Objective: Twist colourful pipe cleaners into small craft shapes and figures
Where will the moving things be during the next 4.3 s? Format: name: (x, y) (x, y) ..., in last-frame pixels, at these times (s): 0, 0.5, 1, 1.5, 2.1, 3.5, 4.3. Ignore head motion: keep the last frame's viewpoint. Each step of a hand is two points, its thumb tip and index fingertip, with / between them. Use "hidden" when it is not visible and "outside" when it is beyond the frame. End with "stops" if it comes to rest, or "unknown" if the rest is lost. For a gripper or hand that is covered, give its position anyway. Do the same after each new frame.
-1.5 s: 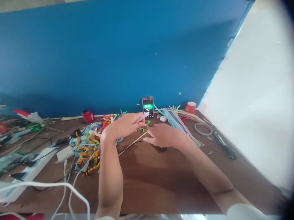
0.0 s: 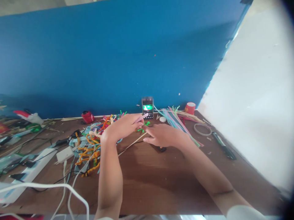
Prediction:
pale pink pipe cleaner: (142, 118) (138, 105) (139, 103) (141, 102) (146, 105) (121, 95) (125, 96)
left hand: (142, 123)/(140, 128) (142, 110)/(141, 114) (144, 109)/(146, 111) (146, 108)/(148, 110) (143, 103)/(147, 107) (131, 98)/(134, 98) (136, 100)/(135, 105)
right hand: (146, 138)/(143, 131) (146, 114)/(145, 114) (151, 109)/(147, 112) (153, 106)/(151, 110) (152, 107)/(151, 109) (166, 99)/(163, 99) (166, 100)/(162, 100)

